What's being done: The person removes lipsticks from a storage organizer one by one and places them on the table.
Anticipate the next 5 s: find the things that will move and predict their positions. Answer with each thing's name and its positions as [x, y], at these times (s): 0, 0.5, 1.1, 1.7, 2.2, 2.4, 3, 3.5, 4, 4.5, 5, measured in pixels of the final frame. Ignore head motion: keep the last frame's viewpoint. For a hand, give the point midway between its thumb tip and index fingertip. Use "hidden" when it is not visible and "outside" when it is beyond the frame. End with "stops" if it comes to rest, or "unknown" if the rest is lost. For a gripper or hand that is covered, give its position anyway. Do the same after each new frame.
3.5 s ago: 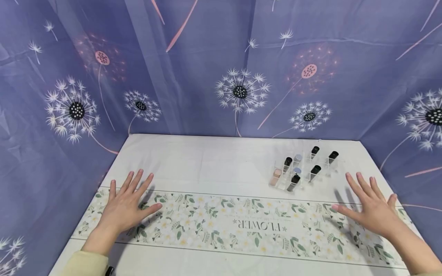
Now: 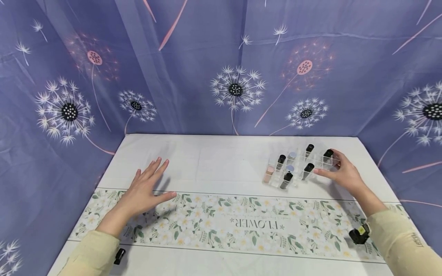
clear plastic lipstick organizer: [299, 163] [292, 164] [280, 166] [270, 167] [264, 168] [261, 168] [261, 168] [261, 168] [261, 168] [257, 168] [254, 167]
rose-gold lipstick: [268, 174] [259, 172] [246, 172] [235, 171] [228, 172] [226, 172] [225, 172] [225, 172] [225, 172] [222, 169] [219, 166]
black lipstick: [286, 180] [276, 179] [262, 180] [250, 181] [242, 181] [240, 181] [240, 182] [240, 182] [240, 182] [235, 179] [231, 177]
right hand: [326, 159] [320, 162] [309, 165] [300, 167] [293, 170] [292, 171] [298, 169] [297, 164] [292, 166] unknown

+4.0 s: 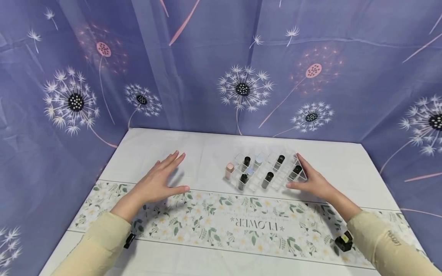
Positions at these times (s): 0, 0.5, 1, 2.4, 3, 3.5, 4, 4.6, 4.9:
clear plastic lipstick organizer: [264, 169] [260, 168] [257, 168] [249, 165] stops
rose-gold lipstick: [229, 171] [226, 168] [223, 165] [215, 162] stops
black lipstick: [243, 182] [239, 179] [234, 176] [225, 173] stops

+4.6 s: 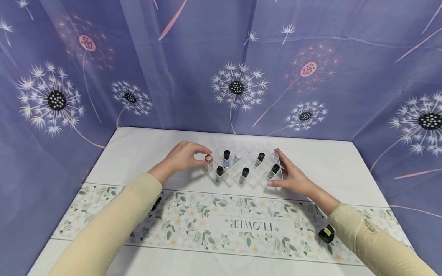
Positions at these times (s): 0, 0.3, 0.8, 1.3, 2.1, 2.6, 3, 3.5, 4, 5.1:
rose-gold lipstick: [209, 163] [209, 162] [210, 162] [209, 159] [206, 155] [197, 165] [193, 176] [191, 186] [189, 193] [188, 196]
left hand: [212, 159] [212, 159] [214, 158] [213, 155] [211, 149] [201, 160] [196, 170] [195, 181] [193, 187] [191, 193]

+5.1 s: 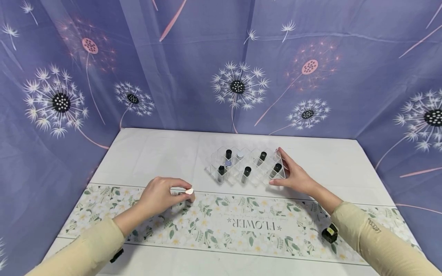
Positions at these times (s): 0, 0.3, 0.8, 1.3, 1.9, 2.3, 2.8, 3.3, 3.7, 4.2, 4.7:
left hand: [193, 193] [192, 193] [193, 189] [202, 174] [216, 164] [220, 165] [222, 167] [224, 169] stops

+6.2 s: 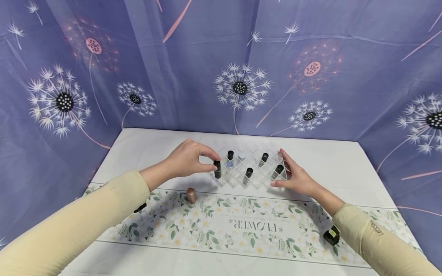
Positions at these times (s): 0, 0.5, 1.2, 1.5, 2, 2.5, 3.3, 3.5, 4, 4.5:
black lipstick: [218, 169] [212, 175] [212, 186] [212, 191] [211, 194] stops
left hand: [221, 165] [215, 172] [216, 183] [216, 188] [214, 191] [212, 194] [213, 191] [215, 185] [220, 169] [223, 158]

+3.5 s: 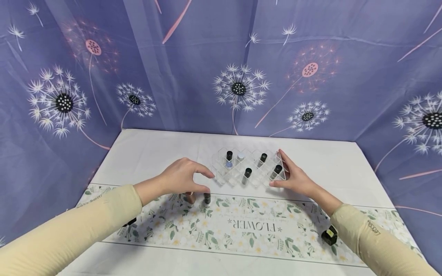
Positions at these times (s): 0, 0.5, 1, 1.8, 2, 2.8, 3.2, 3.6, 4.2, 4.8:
left hand: [214, 185] [219, 169] [222, 158] [226, 153] [227, 152] [231, 154] [231, 154] stops

